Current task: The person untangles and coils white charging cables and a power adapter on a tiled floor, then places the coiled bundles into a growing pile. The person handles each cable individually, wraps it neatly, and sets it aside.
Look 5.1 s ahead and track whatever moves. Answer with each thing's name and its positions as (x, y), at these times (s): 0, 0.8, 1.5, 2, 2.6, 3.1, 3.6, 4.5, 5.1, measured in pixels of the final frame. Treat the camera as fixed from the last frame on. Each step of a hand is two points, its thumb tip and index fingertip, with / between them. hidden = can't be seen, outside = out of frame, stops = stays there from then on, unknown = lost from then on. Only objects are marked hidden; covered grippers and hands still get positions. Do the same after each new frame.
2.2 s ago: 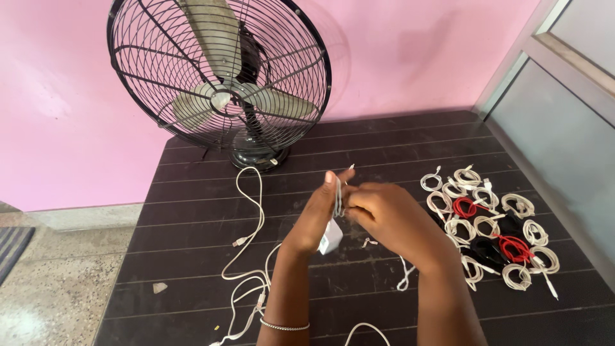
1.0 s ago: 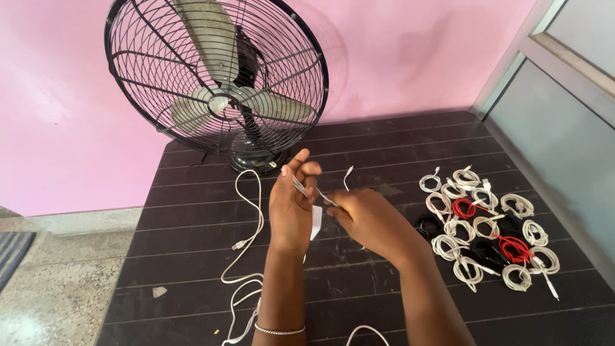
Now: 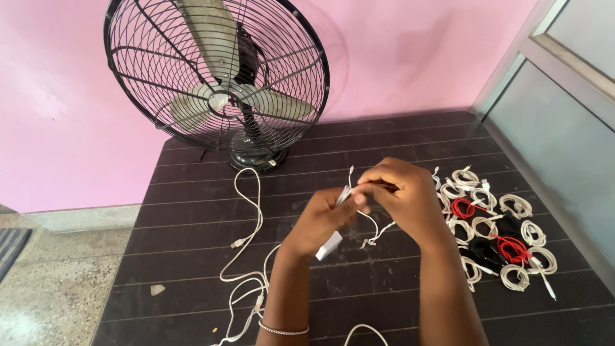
white power adapter with cable: (332, 238) (309, 200) (335, 248) (327, 218) (328, 233) (327, 237) (317, 206) (313, 247) (297, 215)
left hand: (358, 198)/(363, 217) (284, 166)/(298, 151) (360, 197)/(372, 221) (287, 166)/(316, 168) (340, 176)/(348, 181) (353, 195)/(353, 213) (301, 167)/(308, 150) (337, 196)/(347, 214) (256, 169)/(272, 176)
right hand: (357, 187)/(360, 181) (330, 214)/(337, 214) (360, 199)/(363, 193) (347, 187)/(347, 185) (345, 200)/(349, 195) (360, 183)/(364, 180) (332, 203)/(334, 198) (342, 185)/(345, 183) (319, 202)/(319, 199)

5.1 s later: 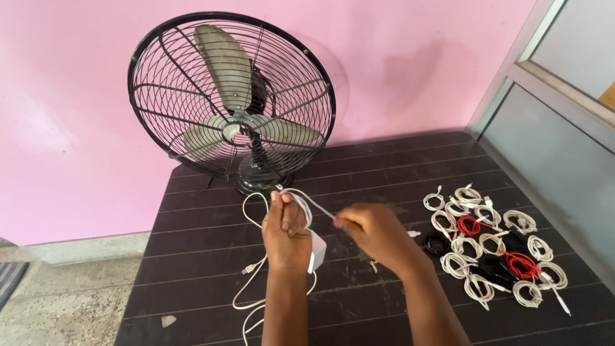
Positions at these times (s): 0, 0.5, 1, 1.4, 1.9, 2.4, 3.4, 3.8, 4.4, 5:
white power adapter with cable: (314, 238) (311, 239) (342, 270) (345, 258) (339, 256) (332, 258) (337, 250) (341, 243) (337, 205) (345, 203)
left hand: (272, 194)/(288, 200) (289, 192)/(308, 180) (359, 217)/(364, 242) (372, 239)/(362, 244) (349, 218)/(356, 233) (345, 213)/(347, 233) (351, 208)/(352, 215) (343, 205)/(344, 218) (348, 199)/(342, 202) (340, 202)/(335, 197)
right hand: (335, 224)/(334, 221) (321, 242)/(331, 243) (353, 224)/(353, 221) (360, 211)/(354, 205) (354, 217)/(335, 206) (344, 229)/(332, 206) (340, 208)/(330, 201) (339, 209)/(330, 202) (348, 201)/(339, 190) (350, 203)/(339, 190)

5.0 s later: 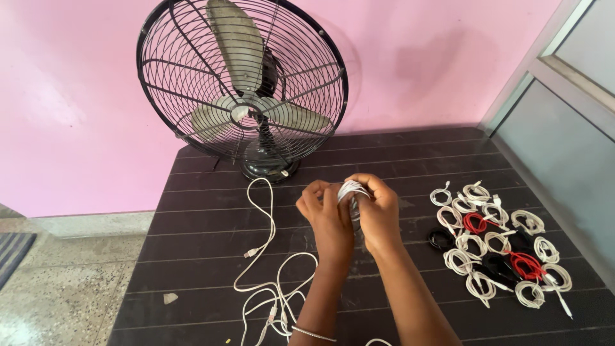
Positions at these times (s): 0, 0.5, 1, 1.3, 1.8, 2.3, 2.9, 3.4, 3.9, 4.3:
white power adapter with cable: (352, 195) (352, 201) (344, 207) (345, 210) (344, 216) (346, 218) (351, 216) (349, 215) (349, 215) (344, 208)
left hand: (346, 195)/(341, 189) (347, 192)/(349, 189) (337, 191)/(344, 189) (338, 192)/(344, 191) (339, 191)/(348, 197) (339, 194)/(340, 198) (349, 192)/(352, 191) (341, 190)/(346, 187) (340, 189)/(347, 181) (336, 188)/(341, 180)
right hand: (356, 196)/(346, 182) (354, 190)/(348, 181) (348, 196)/(345, 187) (344, 202)/(343, 196) (352, 188)/(356, 187) (360, 179)/(360, 176) (383, 172)/(380, 172) (349, 194)/(350, 180) (359, 183)/(366, 180) (349, 194)/(341, 191)

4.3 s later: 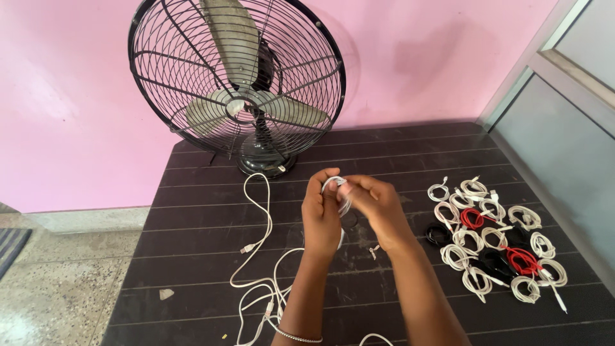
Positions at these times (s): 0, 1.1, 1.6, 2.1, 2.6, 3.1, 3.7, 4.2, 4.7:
white power adapter with cable: (342, 202) (343, 190) (342, 187) (338, 191) (334, 198) (337, 210) (337, 207) (328, 204) (343, 206)
left hand: (333, 181)/(339, 173) (341, 183)/(344, 180) (337, 186)/(334, 175) (327, 181)/(331, 178) (324, 181)/(331, 184) (329, 183)/(336, 186) (327, 179)/(336, 182) (314, 177)/(323, 180) (337, 183)/(342, 183)
right hand: (347, 187)/(338, 185) (349, 196)/(344, 182) (342, 189)/(339, 178) (339, 190)/(335, 180) (335, 194)/(337, 178) (338, 197)/(337, 193) (346, 183)/(343, 180) (344, 198)/(339, 197) (347, 191)/(345, 184)

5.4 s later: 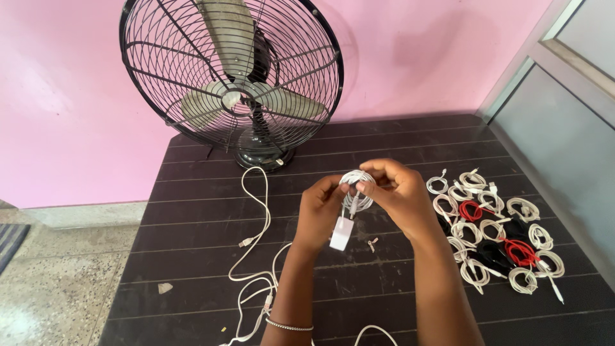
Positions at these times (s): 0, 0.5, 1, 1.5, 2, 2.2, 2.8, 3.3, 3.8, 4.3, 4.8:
white power adapter with cable: (352, 206) (357, 207) (376, 203) (401, 203) (422, 196) (417, 199) (398, 201) (390, 201) (382, 196) (381, 188) (400, 180)
left hand: (347, 184)/(355, 184) (357, 189)/(362, 187) (357, 198)/(370, 187) (395, 243)/(387, 208) (397, 226)/(379, 203) (392, 226)/(377, 199) (402, 222)/(381, 180) (402, 221)/(379, 174) (401, 214)/(367, 169) (395, 209)/(359, 163) (397, 204)/(365, 174)
right hand: (360, 183)/(359, 171) (370, 186)/(368, 179) (390, 183)/(388, 172) (420, 186)/(420, 175) (457, 188)/(458, 174) (444, 190)/(443, 179) (402, 195)/(400, 187) (389, 192)/(394, 188) (386, 186)/(385, 182) (400, 214)/(393, 174) (401, 213)/(407, 181)

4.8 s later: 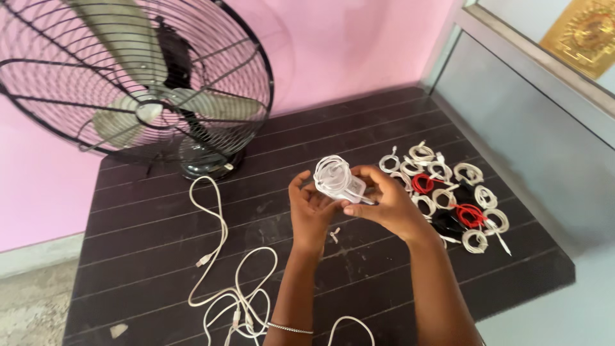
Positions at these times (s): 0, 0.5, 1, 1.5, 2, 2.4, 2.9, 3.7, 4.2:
white power adapter with cable: (338, 180) (370, 181) (375, 190) (374, 183) (371, 177) (374, 179) (375, 174) (373, 179) (373, 179)
left hand: (344, 200)/(310, 173) (364, 200)/(356, 182) (370, 205)/(367, 194) (365, 197)/(365, 187) (365, 189)/(362, 178) (363, 190)/(357, 179) (365, 194)/(360, 182) (260, 221)/(258, 209) (203, 265)/(193, 262)
right hand: (347, 211)/(350, 175) (382, 204)/(380, 184) (394, 203)/(386, 193) (390, 197)/(381, 187) (383, 197)/(378, 183) (382, 195)/(377, 183) (380, 188)/(381, 180) (276, 225)/(273, 214) (226, 273)/(225, 260)

